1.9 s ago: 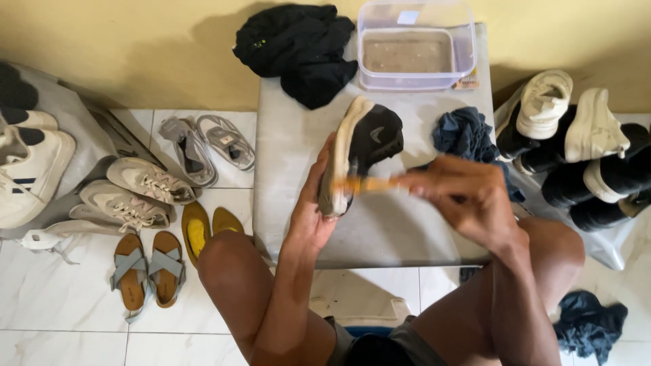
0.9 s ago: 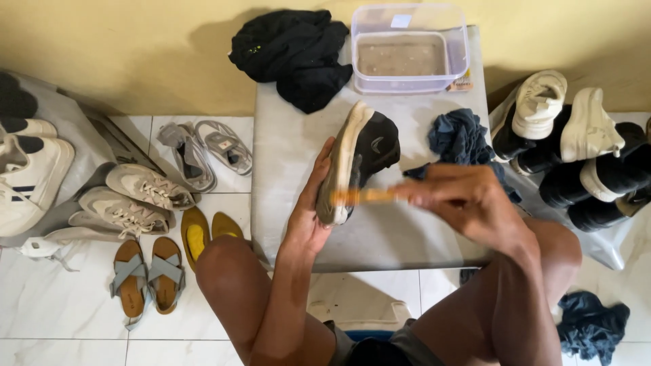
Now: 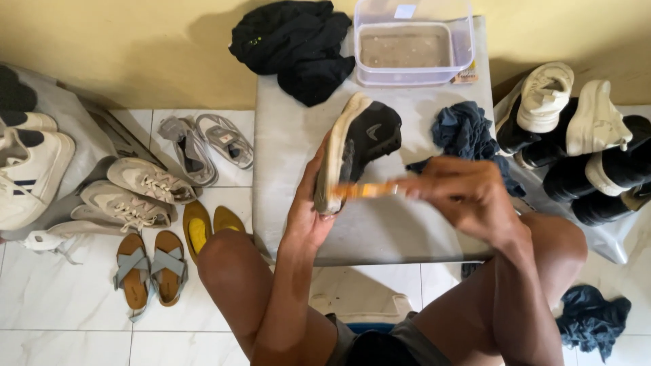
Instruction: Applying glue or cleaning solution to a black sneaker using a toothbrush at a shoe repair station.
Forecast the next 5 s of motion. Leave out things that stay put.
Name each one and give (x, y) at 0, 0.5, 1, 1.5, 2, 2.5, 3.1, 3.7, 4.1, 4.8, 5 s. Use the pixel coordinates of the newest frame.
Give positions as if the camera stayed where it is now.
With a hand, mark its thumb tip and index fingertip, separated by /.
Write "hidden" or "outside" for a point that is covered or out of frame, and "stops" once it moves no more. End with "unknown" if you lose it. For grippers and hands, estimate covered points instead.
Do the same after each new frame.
orange toothbrush: (389, 189) (376, 203) (377, 209) (386, 189) (397, 160) (400, 165) (402, 185) (394, 183) (400, 181) (395, 198) (404, 166)
left hand: (320, 150)/(332, 125) (318, 150)/(343, 145) (322, 153)/(330, 127) (325, 155)/(331, 130) (326, 156)/(338, 130) (329, 155)/(338, 131) (333, 157)/(340, 131) stops
right hand: (407, 192)/(395, 191) (400, 199)/(390, 199) (409, 201)/(391, 198) (414, 194)/(396, 184) (419, 187)/(411, 187) (418, 189)/(407, 175) (429, 195)/(412, 181) (420, 196)/(407, 180) (419, 192)/(404, 186) (415, 199)/(402, 196) (418, 191)/(404, 187)

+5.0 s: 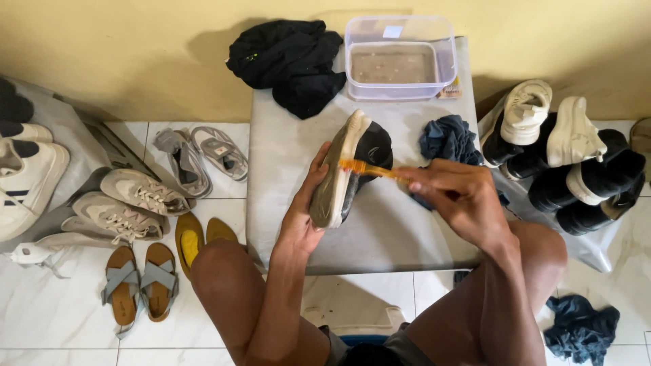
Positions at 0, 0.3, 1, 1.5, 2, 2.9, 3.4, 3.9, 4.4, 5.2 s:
black sneaker with white sole: (349, 165) (350, 164) (350, 162) (350, 164) (350, 163) (348, 158) (340, 152) stops
orange toothbrush: (393, 174) (391, 182) (385, 196) (380, 214) (380, 209) (373, 203) (367, 187) (368, 167) (359, 191) (359, 203)
left hand: (327, 166)/(330, 141) (329, 166)/(331, 141) (329, 163)/(330, 137) (327, 164)/(329, 140) (325, 164)/(329, 138) (312, 160)/(328, 141) (300, 157)/(326, 175) (297, 149)/(328, 175) (296, 154)/(341, 161) (297, 155)/(339, 150)
right hand: (406, 198)/(393, 194) (413, 197)/(396, 188) (403, 203)/(391, 201) (406, 210)/(385, 200) (404, 208)/(388, 200) (392, 206)/(382, 205) (377, 200)/(365, 194) (379, 191)/(374, 197) (369, 198)/(369, 210) (370, 205)/(362, 210)

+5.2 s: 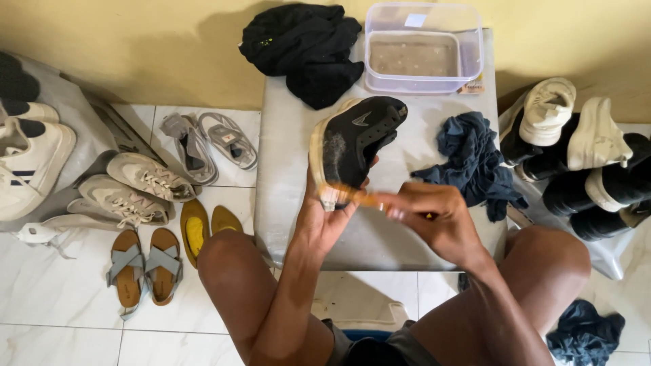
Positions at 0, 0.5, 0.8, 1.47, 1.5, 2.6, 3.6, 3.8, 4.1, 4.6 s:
black sneaker with white sole: (351, 143) (346, 139) (350, 142) (351, 139) (349, 140) (349, 143) (357, 157) stops
orange toothbrush: (374, 201) (375, 198) (373, 201) (376, 194) (378, 182) (375, 208) (398, 197) (394, 201) (392, 206) (393, 216)
left hand: (308, 148)/(353, 143) (310, 156)/(346, 150) (312, 154)/(346, 149) (311, 154)/(340, 150) (310, 154)/(340, 150) (311, 154)/(333, 154) (331, 157)/(332, 135) stops
right hand: (386, 204)/(377, 209) (389, 199)/(378, 193) (387, 202)/(376, 201) (385, 193)/(380, 202) (385, 192)/(380, 200) (394, 208)/(379, 200) (420, 211)/(403, 202) (413, 212)/(398, 204) (416, 216)/(400, 206) (418, 219)/(401, 211)

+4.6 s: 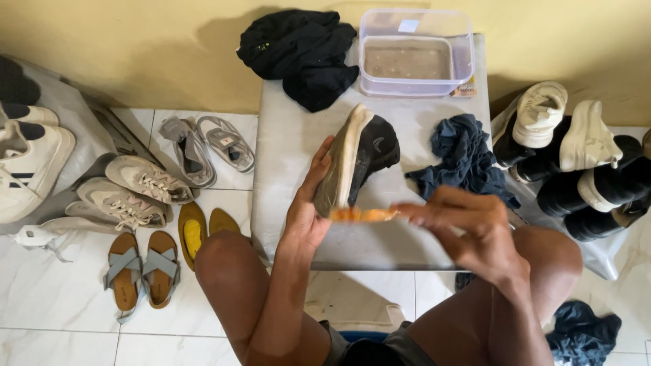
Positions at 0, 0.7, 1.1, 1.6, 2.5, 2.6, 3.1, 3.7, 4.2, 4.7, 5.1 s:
orange toothbrush: (388, 213) (393, 199) (384, 218) (387, 221) (391, 207) (404, 165) (399, 187) (400, 185) (388, 212) (403, 173) (388, 219)
right hand: (412, 217)/(395, 209) (413, 215)/(397, 209) (411, 217)/(395, 214) (411, 214)/(397, 214) (416, 203)/(408, 209) (414, 190)/(412, 202) (413, 193)/(405, 197) (414, 197)/(411, 208) (412, 207)/(402, 209) (413, 199)/(408, 210) (412, 213)/(403, 215)

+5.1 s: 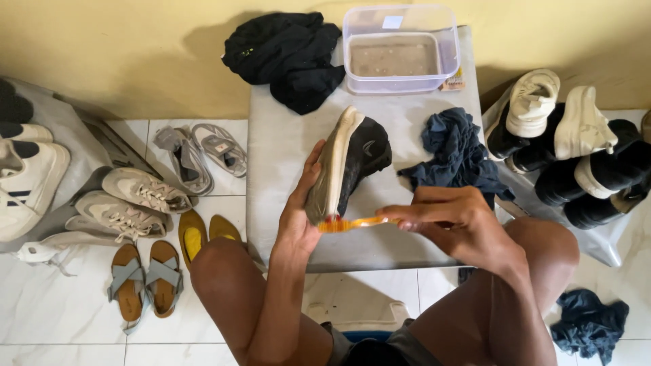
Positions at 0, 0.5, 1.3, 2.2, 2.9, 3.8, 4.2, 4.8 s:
black sneaker with white sole: (347, 160) (346, 159) (341, 152) (341, 152) (340, 145) (340, 144) (337, 147) (350, 151)
orange toothbrush: (376, 220) (386, 197) (374, 201) (385, 157) (368, 185) (364, 185) (362, 197) (364, 205)
left hand: (316, 162)/(321, 138) (313, 162)/(320, 140) (305, 158)/(325, 161) (304, 154)/(327, 170) (313, 175)/(325, 169) (320, 194)/(324, 171) (315, 202)/(323, 173) (311, 177)/(325, 165)
right hand: (400, 212)/(390, 215) (404, 206)/(388, 197) (394, 208)/(379, 203) (394, 185)/(395, 203) (385, 195)/(377, 203) (382, 195)/(381, 209) (378, 205)/(373, 216) (384, 208)/(374, 211)

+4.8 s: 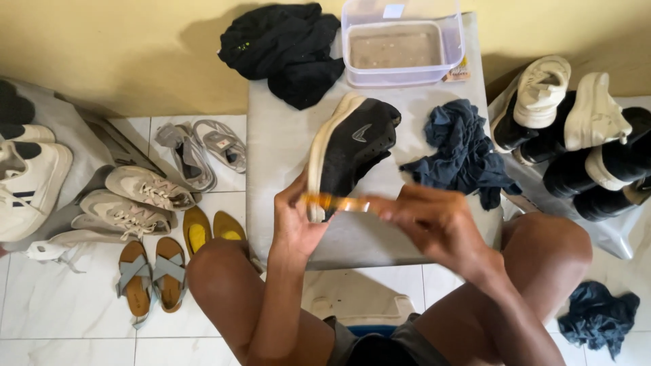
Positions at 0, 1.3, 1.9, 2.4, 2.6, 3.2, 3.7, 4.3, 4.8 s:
orange toothbrush: (361, 205) (371, 176) (372, 177) (352, 220) (357, 200) (358, 200) (374, 171) (366, 187) (350, 224)
left hand: (308, 176)/(323, 163) (310, 165)/(319, 139) (310, 165)/(318, 140) (311, 168)/(320, 150) (308, 165)/(320, 147) (308, 165)/(319, 140) stops
right hand: (382, 208)/(371, 211) (393, 207)/(386, 219) (389, 204)/(394, 223) (376, 221)/(361, 220) (381, 212)/(370, 213) (383, 210)/(379, 221) (391, 200)/(394, 216) (389, 207)/(376, 208) (379, 222)/(373, 231)

